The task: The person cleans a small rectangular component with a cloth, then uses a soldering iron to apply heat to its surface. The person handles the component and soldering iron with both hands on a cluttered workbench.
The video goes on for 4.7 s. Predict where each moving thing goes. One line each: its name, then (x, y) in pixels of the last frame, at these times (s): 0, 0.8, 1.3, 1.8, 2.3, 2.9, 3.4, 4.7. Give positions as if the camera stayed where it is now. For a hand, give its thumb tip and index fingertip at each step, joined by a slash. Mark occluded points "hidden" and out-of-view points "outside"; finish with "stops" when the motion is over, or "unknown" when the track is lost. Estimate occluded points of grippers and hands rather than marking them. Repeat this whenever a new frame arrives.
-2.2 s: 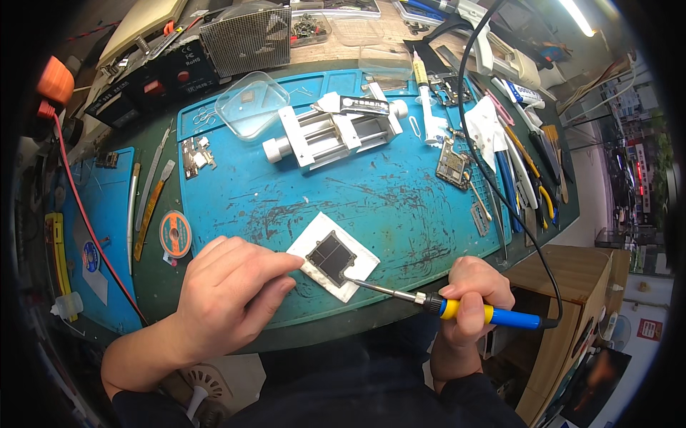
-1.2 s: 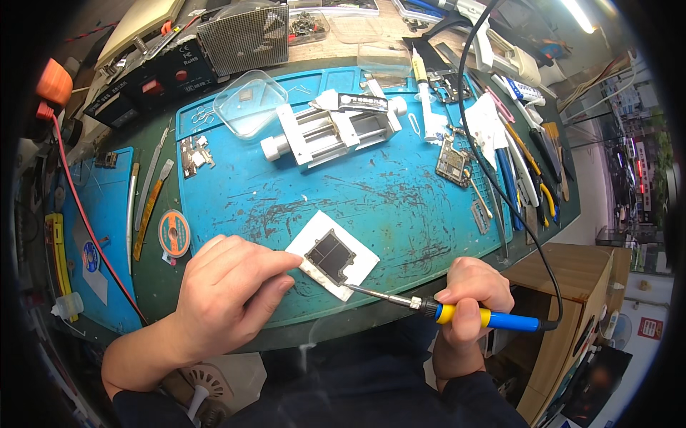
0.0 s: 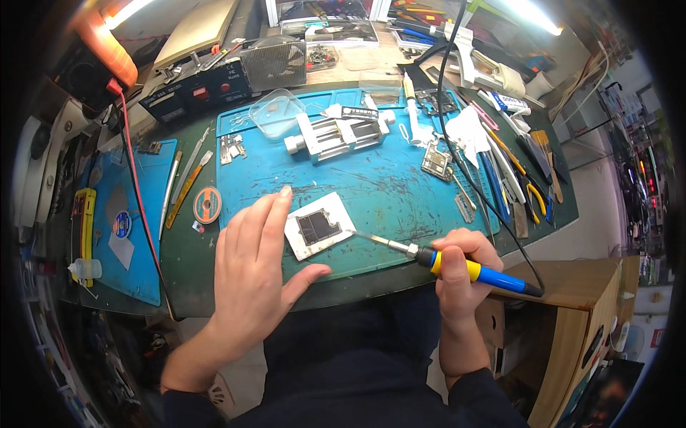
blue and yellow soldering iron: (433, 260) (425, 266) (425, 266) (425, 266) (422, 267) (440, 266) (425, 267) (420, 271)
left hand: (317, 269)/(288, 193) (290, 267)/(266, 202) (285, 267)/(267, 203) (295, 269)/(272, 203) (296, 268)/(273, 206) (288, 267)/(275, 213) (278, 267)/(266, 216) (270, 267)/(259, 215)
right hand: (443, 248)/(438, 244) (437, 255)/(429, 254) (437, 256)/(429, 253) (437, 256)/(429, 254) (433, 258)/(426, 254) (456, 257)/(443, 259) (439, 256)/(426, 256) (431, 260)/(424, 259)

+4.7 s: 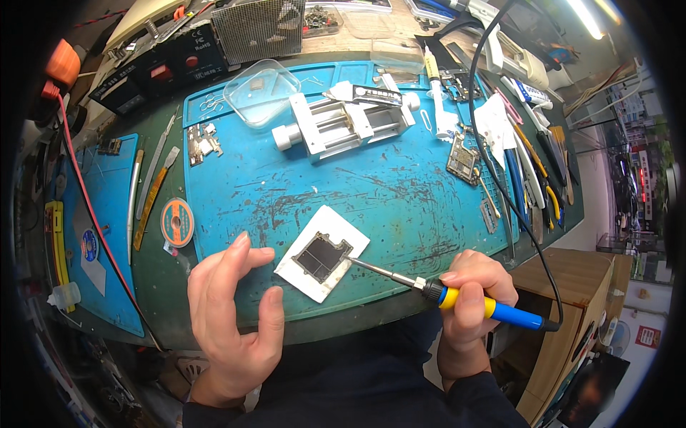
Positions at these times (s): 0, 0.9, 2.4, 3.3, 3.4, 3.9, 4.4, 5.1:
blue and yellow soldering iron: (443, 294) (437, 302) (442, 298) (439, 299) (438, 304) (437, 306) (438, 301) (434, 310)
left hand: (262, 291)/(244, 235) (263, 292)/(244, 235) (297, 295)/(278, 239) stops
right hand: (455, 283)/(447, 280) (447, 293)/(440, 287) (458, 285)/(446, 284) (453, 287)/(444, 285) (451, 291)/(444, 287) (449, 293)/(442, 291) (451, 289)/(444, 286) (445, 299)/(437, 296)

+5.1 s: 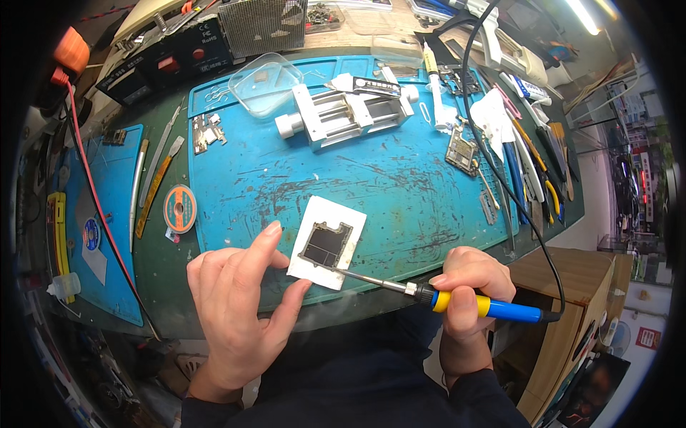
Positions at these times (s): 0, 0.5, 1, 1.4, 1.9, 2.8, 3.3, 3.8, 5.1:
blue and yellow soldering iron: (434, 299) (438, 302) (497, 269) (480, 268) (448, 274) (447, 276) (445, 276) (443, 280) (445, 283)
folded white cloth: (326, 242) (328, 242) (342, 241) (324, 245) stops
small black circuit board: (325, 245) (326, 245) (341, 243) (322, 245) stops
left hand: (294, 284)/(276, 223) (297, 285)/(281, 226) (292, 285)/(302, 226) (298, 274)/(341, 188) (307, 286)/(282, 187) unknown
right hand: (444, 287)/(437, 285) (452, 292)/(441, 287) (524, 265)/(503, 259) (504, 255)/(484, 257) (467, 259)/(453, 258) (462, 266)/(450, 261) (462, 267)/(450, 260) (457, 271)/(449, 262) (459, 271)/(448, 265)

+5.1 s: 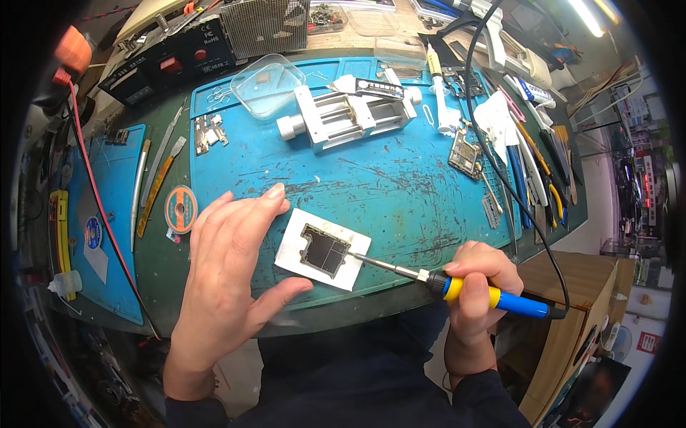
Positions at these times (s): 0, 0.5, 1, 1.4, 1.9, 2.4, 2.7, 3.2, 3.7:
right hand: (460, 275)/(449, 269) (460, 276)/(451, 269) (457, 279)/(448, 273) (458, 282)/(448, 276) (459, 280)/(448, 275) (458, 277)/(447, 271) (456, 281)/(447, 273) (455, 283)/(447, 276) (453, 287)/(443, 279)

